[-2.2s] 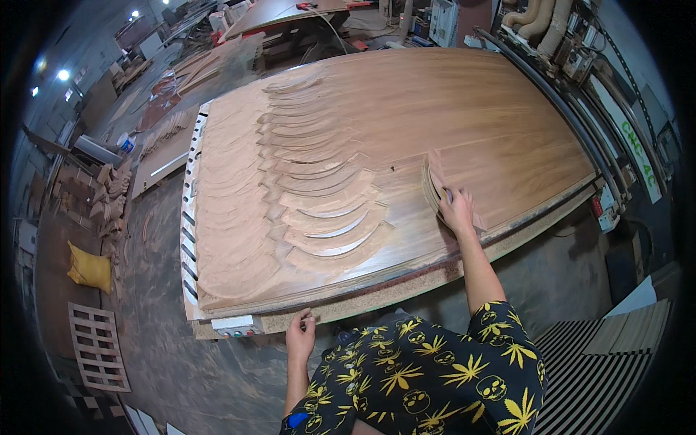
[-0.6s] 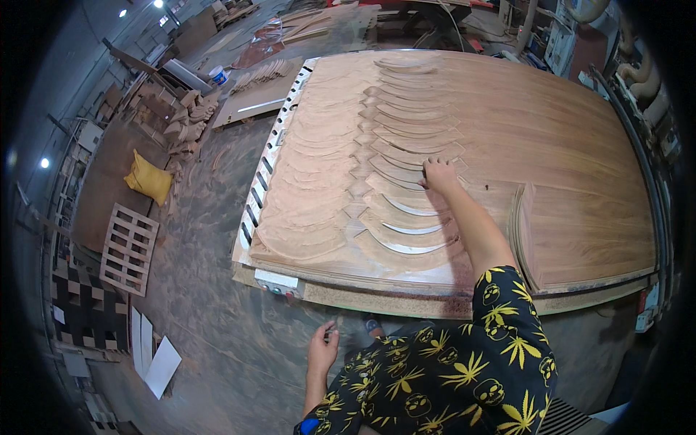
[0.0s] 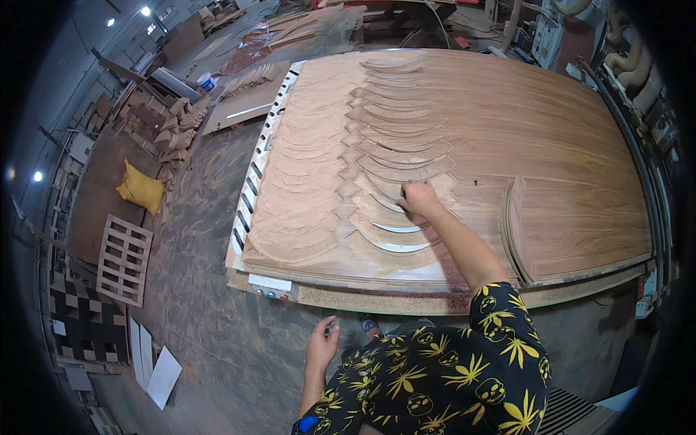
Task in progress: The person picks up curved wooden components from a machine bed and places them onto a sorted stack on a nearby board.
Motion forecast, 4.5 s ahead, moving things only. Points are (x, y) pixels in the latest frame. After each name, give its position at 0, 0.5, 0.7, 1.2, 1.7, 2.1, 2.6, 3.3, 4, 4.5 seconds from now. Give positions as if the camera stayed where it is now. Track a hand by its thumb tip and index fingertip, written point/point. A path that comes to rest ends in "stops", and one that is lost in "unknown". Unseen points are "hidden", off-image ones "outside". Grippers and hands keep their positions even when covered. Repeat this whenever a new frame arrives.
curved wooden piece: (402, 174) (402, 174) (402, 174) (396, 175) (398, 174) (409, 184) (421, 194) (518, 222) hidden hidden
left hand: (338, 328)/(333, 318) (334, 332)/(329, 322) (333, 334)/(327, 325) (335, 334)/(330, 325) (337, 336)/(331, 327) (344, 333)/(339, 323) (348, 323)/(344, 312) (357, 308)/(357, 296) (367, 308)/(366, 297) (345, 325)/(341, 315)
right hand: (400, 203)/(408, 195) (411, 180)/(413, 172) (412, 178)/(412, 172) (412, 179)/(411, 170) (408, 183)/(411, 172) (400, 172)/(401, 172) (412, 188)/(415, 179) (514, 230)/(521, 219) (509, 235)/(524, 221) (438, 177)/(439, 172)

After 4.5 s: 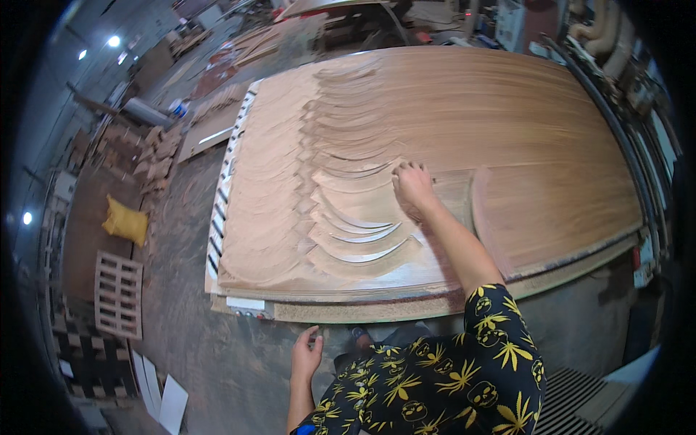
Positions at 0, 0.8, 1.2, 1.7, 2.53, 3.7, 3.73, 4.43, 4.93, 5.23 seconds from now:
stack of curved wooden pieces: (481, 217) (481, 217) (481, 217) (481, 217) (481, 217) (474, 222) (474, 223) (456, 277) (348, 328) (295, 356)
curved wooden piece: (358, 172) (358, 167) (354, 158) (346, 206) (463, 231) hidden hidden hidden hidden hidden
left hand: (321, 338)/(316, 329) (328, 361)/(321, 353) (322, 369)/(315, 361) (296, 343)/(292, 333) (325, 317)/(325, 306) (458, 217)/(459, 225) (458, 218)/(458, 226) (449, 271)/(435, 277) (355, 322)/(364, 308) (296, 344)/(311, 327)
right hand: (396, 181)/(398, 175) (371, 171)/(369, 161) (369, 161)/(369, 150) (375, 202)/(374, 198) (471, 231)/(484, 213) (469, 217)/(460, 224) (468, 219)/(459, 226) (455, 273)/(440, 277) (354, 329)/(355, 315) (296, 357)/(300, 331)

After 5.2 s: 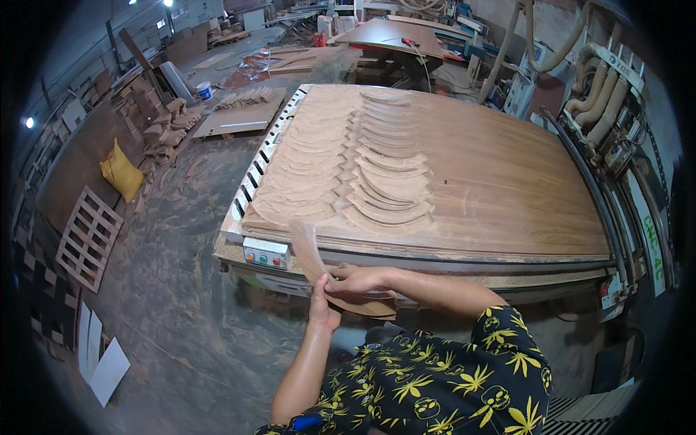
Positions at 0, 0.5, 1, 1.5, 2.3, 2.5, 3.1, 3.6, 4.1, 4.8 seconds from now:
stack of curved wooden pieces: (326, 283) (293, 261) (283, 235) (285, 227) (286, 232) (288, 230) (287, 233) (286, 232) (269, 241) (245, 232)
curved wooden piece: (391, 154) (391, 154) (391, 154) (391, 154) (385, 152) (385, 153) (386, 142) (397, 153) (331, 161) (255, 235)
left hand: (325, 276)/(336, 269) (267, 278)/(279, 270) (249, 263)/(261, 256) (253, 258)/(265, 252) (254, 265)/(264, 259) (255, 264)/(266, 258) (257, 265)/(267, 258) (257, 263)/(271, 253) (262, 249)/(277, 243) (251, 256)/(278, 245)
right hand: (325, 285)/(325, 272) (358, 194)/(358, 189) (399, 165)/(399, 161) (394, 164)/(395, 155) (394, 165)/(394, 158) (394, 165)/(395, 159) (389, 146)/(393, 143) (393, 151)/(395, 156) (343, 183)/(338, 168) (270, 261)/(258, 243)

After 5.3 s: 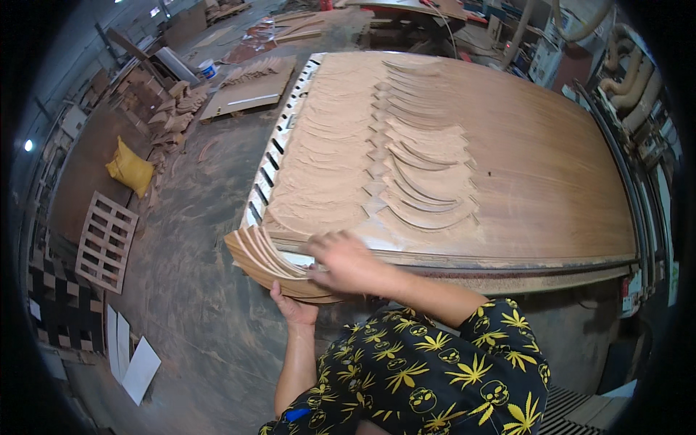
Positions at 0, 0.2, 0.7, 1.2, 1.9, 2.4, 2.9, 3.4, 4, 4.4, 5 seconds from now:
stack of curved wooden pieces: (278, 274) (289, 280) (293, 281) (295, 281) (293, 287) (292, 290) (293, 288) (296, 286) (299, 294) (305, 285) (307, 284)
bunch of thin crescent wood offcuts: (421, 225) (421, 226) (422, 226) (423, 208) (424, 206) (420, 199) (422, 193) (419, 190) (414, 165) (419, 158) (424, 131)
left hand: (274, 282)/(290, 262) (271, 284)/(288, 264) (272, 285)/(289, 263) (277, 286)/(293, 263) (275, 292)/(291, 268) (274, 295)/(294, 272) (275, 293)/(293, 271) (276, 291)/(294, 271) (280, 300)/(292, 278) (287, 292)/(299, 268) (288, 290)/(301, 268)
right hand: (317, 273)/(311, 246) (388, 214)/(390, 198) (428, 232)/(430, 224) (428, 214)/(432, 204) (433, 213)/(434, 205) (425, 204)/(427, 198) (420, 197)/(426, 188) (417, 204)/(424, 190) (416, 178)/(418, 161) (422, 172)/(423, 153) (426, 137)/(426, 127)

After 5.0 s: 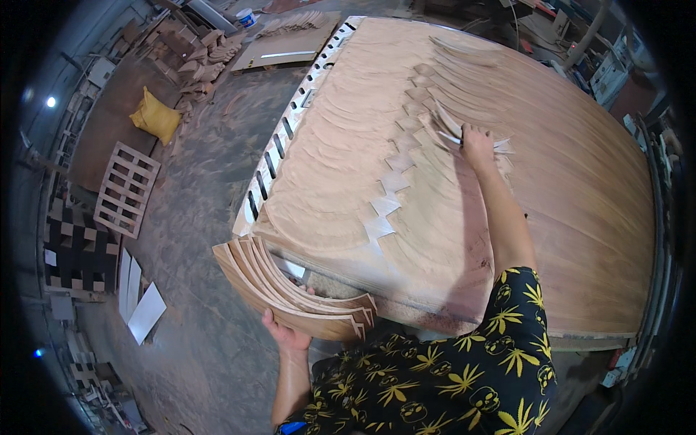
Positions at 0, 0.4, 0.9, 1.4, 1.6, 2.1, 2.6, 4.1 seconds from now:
stack of curved wooden pieces: (287, 302) (280, 299) (275, 292) (235, 297) (220, 302) (176, 288) (138, 254) (118, 162)
bunch of thin crescent wood offcuts: (462, 139) (465, 132) (467, 135) (411, 130) (387, 135) (280, 110) (217, 102) (97, 72)
left hand: (265, 309)/(285, 283) (260, 306)/(279, 280) (251, 298)/(272, 273) (221, 302)/(241, 280) (208, 304)/(221, 286) (170, 290)/(176, 280) (133, 263)/(136, 251) (112, 167)/(117, 162)
right hand: (464, 143)/(467, 131) (471, 140)/(470, 127) (470, 141)/(471, 128) (421, 139)/(419, 122) (389, 149)/(396, 134) (318, 153)/(340, 152) (210, 115)/(220, 112) (105, 78)/(113, 75)

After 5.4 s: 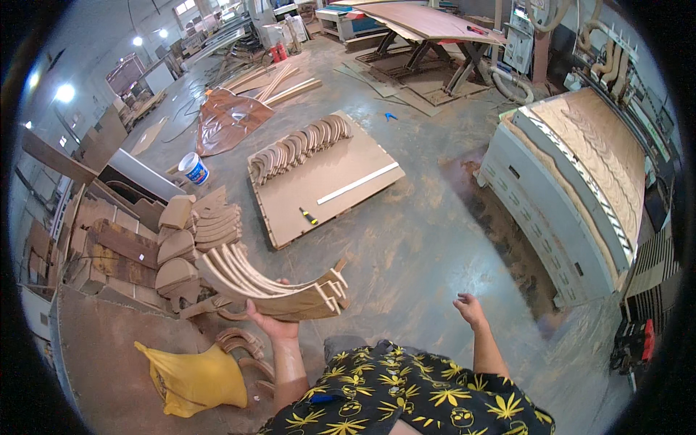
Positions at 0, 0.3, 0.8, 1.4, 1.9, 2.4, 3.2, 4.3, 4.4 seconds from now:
stack of curved wooden pieces: (274, 294) (338, 203) (430, 112) (436, 70) (401, 50) (365, 64) (361, 120) (357, 128) (358, 128)
left hand: (248, 302)/(264, 279) (324, 202)/(343, 194) (428, 111)/(437, 115) (442, 67)/(430, 71) (405, 43)/(386, 46) (363, 60)/(353, 66) (363, 122)/(366, 130) (357, 129)/(362, 139) (358, 128)/(362, 138)
right hand: (454, 305)/(461, 295) (456, 250)/(458, 238) (488, 126)/(476, 126) (475, 71)/(464, 74) (431, 46)/(421, 49) (373, 49)/(364, 57) (347, 109)/(352, 115) (341, 121)/(345, 127) (342, 120)/(346, 126)

